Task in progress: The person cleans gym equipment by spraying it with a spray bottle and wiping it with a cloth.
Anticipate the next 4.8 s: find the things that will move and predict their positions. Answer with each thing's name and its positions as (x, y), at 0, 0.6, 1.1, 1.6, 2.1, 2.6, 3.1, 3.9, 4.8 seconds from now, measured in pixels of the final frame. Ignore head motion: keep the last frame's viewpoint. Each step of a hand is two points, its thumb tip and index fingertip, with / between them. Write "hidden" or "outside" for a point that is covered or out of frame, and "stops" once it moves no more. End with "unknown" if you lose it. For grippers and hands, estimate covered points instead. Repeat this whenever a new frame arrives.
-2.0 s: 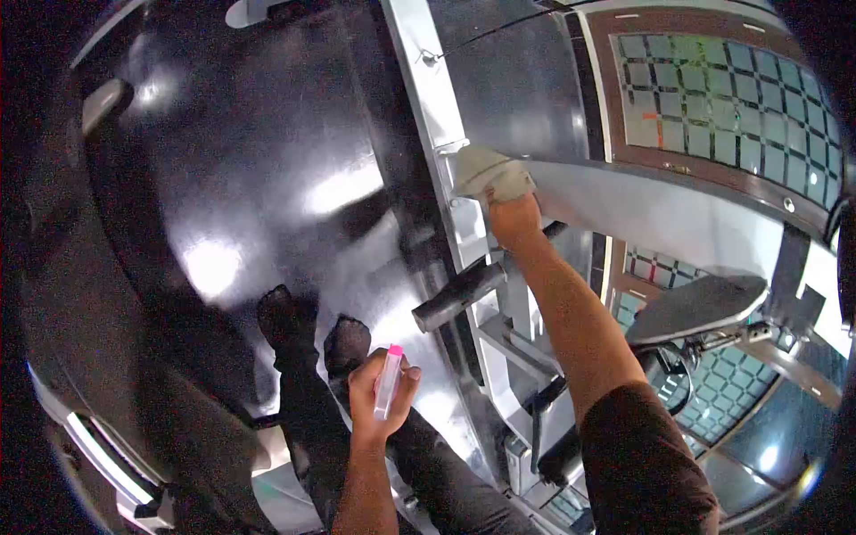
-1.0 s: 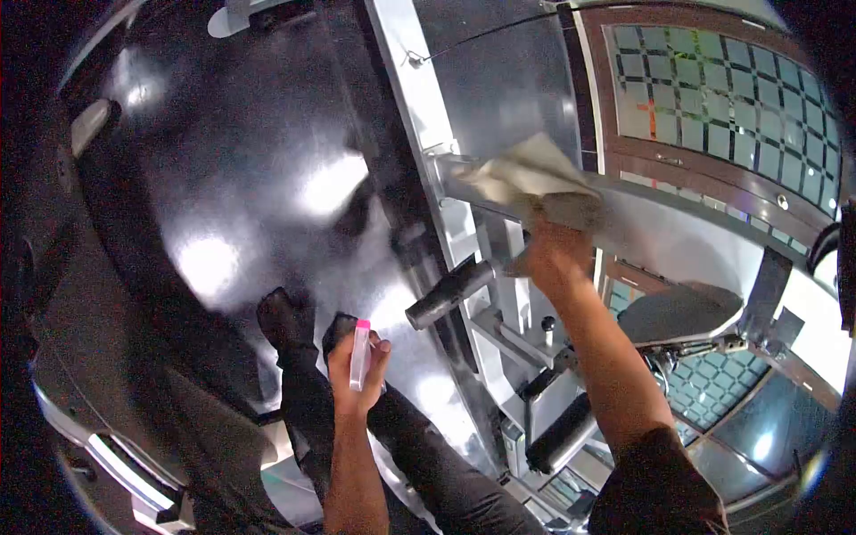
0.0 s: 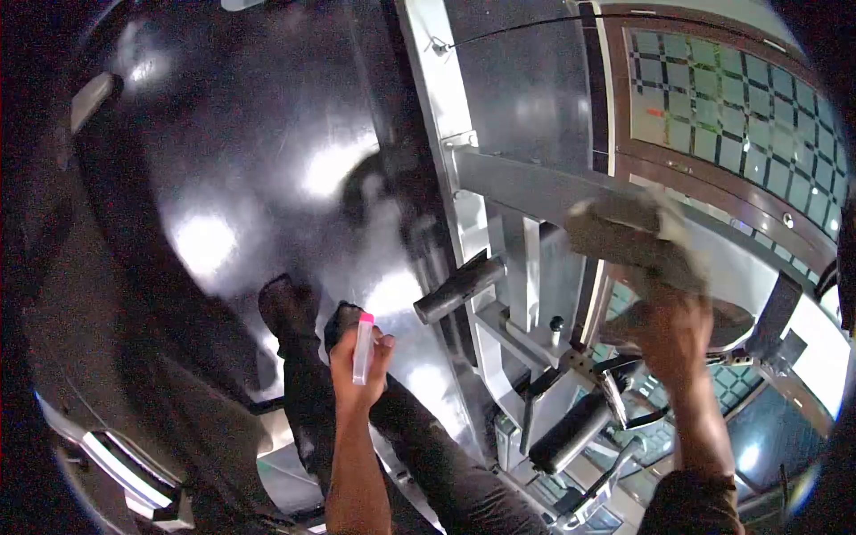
clear spray bottle with pink nozzle: (362, 350) (362, 348) (360, 348) (365, 346) (374, 352) (446, 375) (648, 295) (546, 263) (445, 301)
beige cleaning cloth: (635, 238) (611, 247) (531, 192) (707, 246) (524, 187) (794, 250) (781, 265) (656, 176) (546, 204)
left hand: (391, 339)/(377, 338) (390, 339)/(378, 338) (389, 337)/(378, 334) (392, 338)/(380, 336) (405, 341)/(395, 337) (483, 373)/(474, 369) (671, 311)/(661, 281) (598, 268)/(568, 260) (535, 298)/(491, 270)
right hand: (644, 289)/(652, 244) (595, 298)/(590, 249) (534, 235)/(533, 197) (675, 319)/(685, 270) (519, 222)/(527, 189) (766, 315)/(782, 265) (764, 306)/(789, 258) (638, 209)/(641, 184) (569, 253)/(567, 234)

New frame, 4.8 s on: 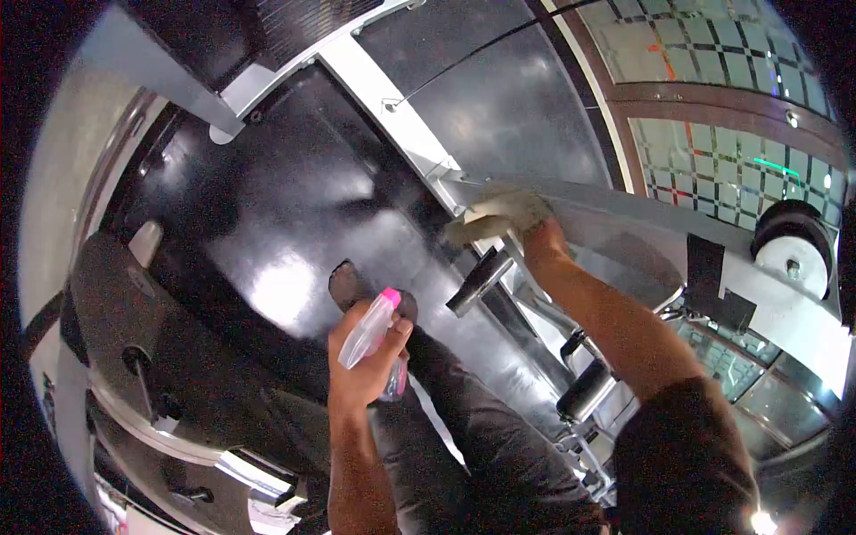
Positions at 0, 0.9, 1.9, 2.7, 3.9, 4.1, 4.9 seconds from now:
clear spray bottle with pink nozzle: (370, 332) (352, 375) (401, 322) (441, 297) (446, 293) (447, 292) (404, 286)
beige cleaning cloth: (500, 214) (536, 167) (427, 155) (475, 262) (466, 229) (486, 230) (427, 218)
left hand: (409, 322)/(394, 313) (396, 362)/(381, 353) (424, 312)/(412, 308) (451, 295)/(441, 291) (455, 287)/(443, 284) (456, 286)/(444, 282) (415, 273)/(406, 272)
right hand: (528, 246)/(527, 230) (514, 224)/(524, 198) (427, 154)/(430, 139) (476, 265)/(483, 255) (449, 227)/(462, 210) (462, 234)/(469, 229) (444, 205)/(446, 196)

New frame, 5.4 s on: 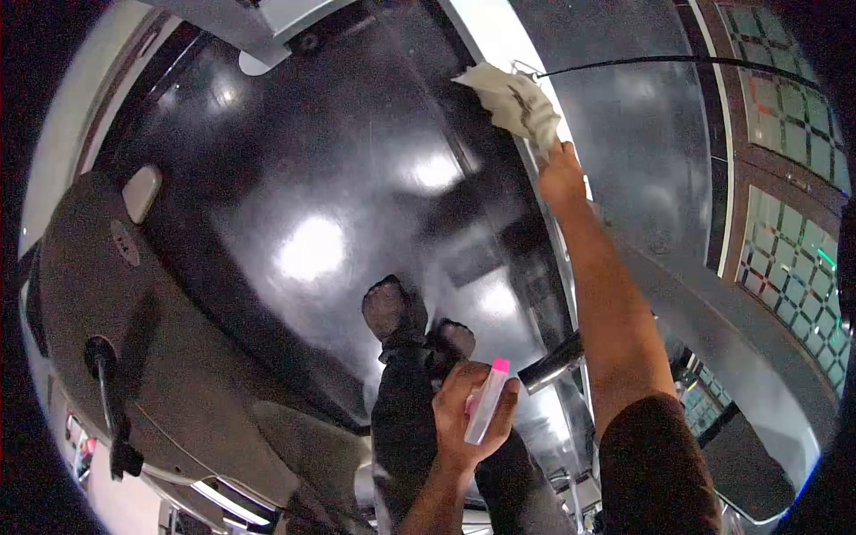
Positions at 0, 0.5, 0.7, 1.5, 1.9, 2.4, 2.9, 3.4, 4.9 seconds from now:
clear spray bottle with pink nozzle: (487, 403) (489, 397) (488, 396) (495, 388) (495, 390) (493, 395) (483, 395) (412, 471) hidden
beige cleaning cloth: (515, 104) (532, 109) (530, 116) (537, 123) (534, 111) (531, 119) (548, 124) (449, 341) hidden
left hand: (509, 382)/(495, 375) (512, 377)/(500, 371) (509, 377)/(495, 372) (517, 371)/(499, 366) (520, 373)/(500, 365) (517, 378)/(496, 370) (508, 379)/(486, 370) (437, 460)/(426, 451) unknown
right hand: (540, 159)/(549, 144) (506, 120)/(551, 99) (529, 139)/(544, 121) (549, 157)/(556, 131) (543, 126)/(553, 110) (533, 135)/(548, 110) (550, 132)/(559, 112) (463, 350)/(458, 323) unknown

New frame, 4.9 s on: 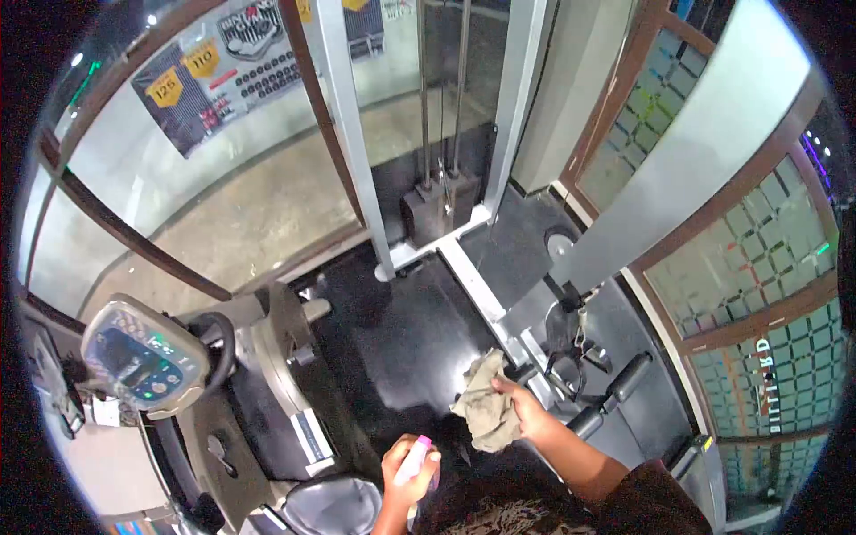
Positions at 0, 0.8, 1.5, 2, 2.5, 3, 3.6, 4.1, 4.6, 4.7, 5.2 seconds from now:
clear spray bottle with pink nozzle: (415, 463) (394, 389) (296, 33) (291, 0) (265, 8) (286, 13) (290, 15) stops
beige cleaning cloth: (487, 403) (509, 325) (404, 16) outside hidden hidden hidden hidden hidden hidden outside
left hand: (437, 453)/(429, 452) (441, 382)/(426, 373) (336, 15)/(326, 20) outside outside/(283, 1) (304, 9)/outside (306, 13)/(304, 4) (306, 11)/(304, 5) stops
right hand: (492, 379)/(475, 378) (516, 293)/(502, 269) outside outside unknown

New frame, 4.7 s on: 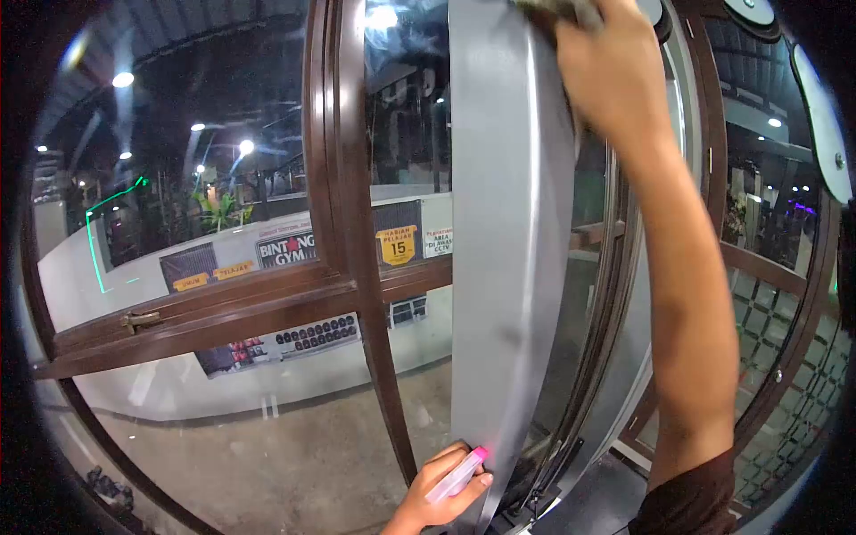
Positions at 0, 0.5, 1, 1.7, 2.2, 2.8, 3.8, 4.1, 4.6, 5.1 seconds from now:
clear spray bottle with pink nozzle: (456, 475) (461, 478) (461, 482) (432, 496) (412, 506) (398, 509) outside outside outside (396, 528)
beige cleaning cloth: (562, 11) (564, 301) (524, 452) (542, 68) (544, 308) (518, 447) (528, 428) (508, 483) (579, 209) (505, 486)
left hand: (490, 478)/(478, 475) (493, 476)/(482, 475) (491, 475)/(482, 473) (467, 494)/(458, 489) (443, 503)/(435, 500) (426, 506)/(420, 503) outside outside outside (424, 523)/(418, 520)
right hand: (592, 17)/outside outside (519, 468)/(513, 446) (567, 85)/(547, 41) outside (505, 452)/(502, 449) (517, 433)/(514, 425) (500, 488)/(495, 482) (568, 200)/(577, 180) (495, 494)/(498, 495)

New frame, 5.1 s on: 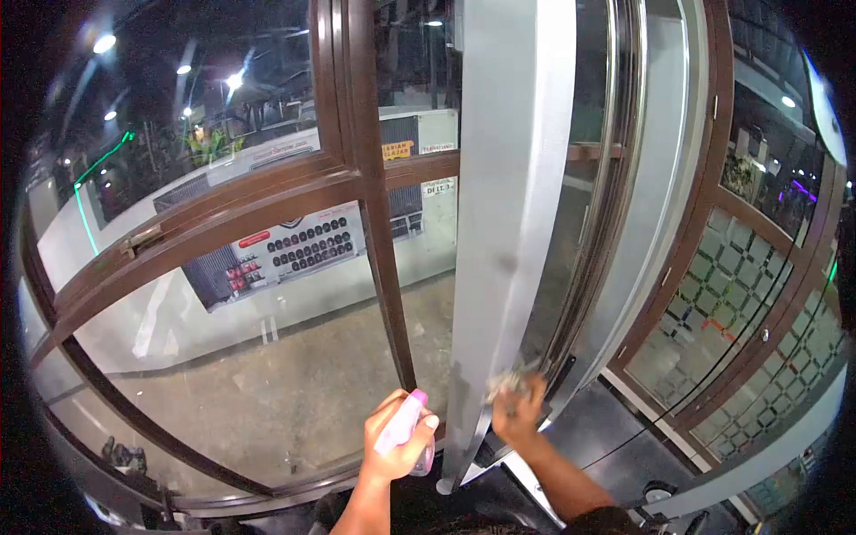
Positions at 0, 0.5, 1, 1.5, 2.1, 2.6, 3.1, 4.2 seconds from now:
clear spray bottle with pink nozzle: (403, 427) (395, 429) (371, 433) (416, 432) (472, 431) (509, 434) (500, 428) (629, 218)
beige cleaning cloth: (510, 384) (581, 221) (596, 249) (572, 310) (575, 293) (615, 213) (574, 287) (622, 118)
left hand: (431, 420)/(425, 417) (422, 421)/(416, 419) (395, 423)/(392, 424) (441, 420)/(436, 424) (498, 419)/(491, 419) (532, 419)/(523, 421) (523, 416)/(514, 414) (659, 208)/(641, 199)
right hand: (500, 392)/(503, 393) (575, 234)/(578, 230) (589, 250)/(597, 241) (571, 322)/(576, 314) (562, 312)/(568, 308) (613, 222)/(624, 203) (566, 302)/(575, 291) (630, 127)/(641, 108)

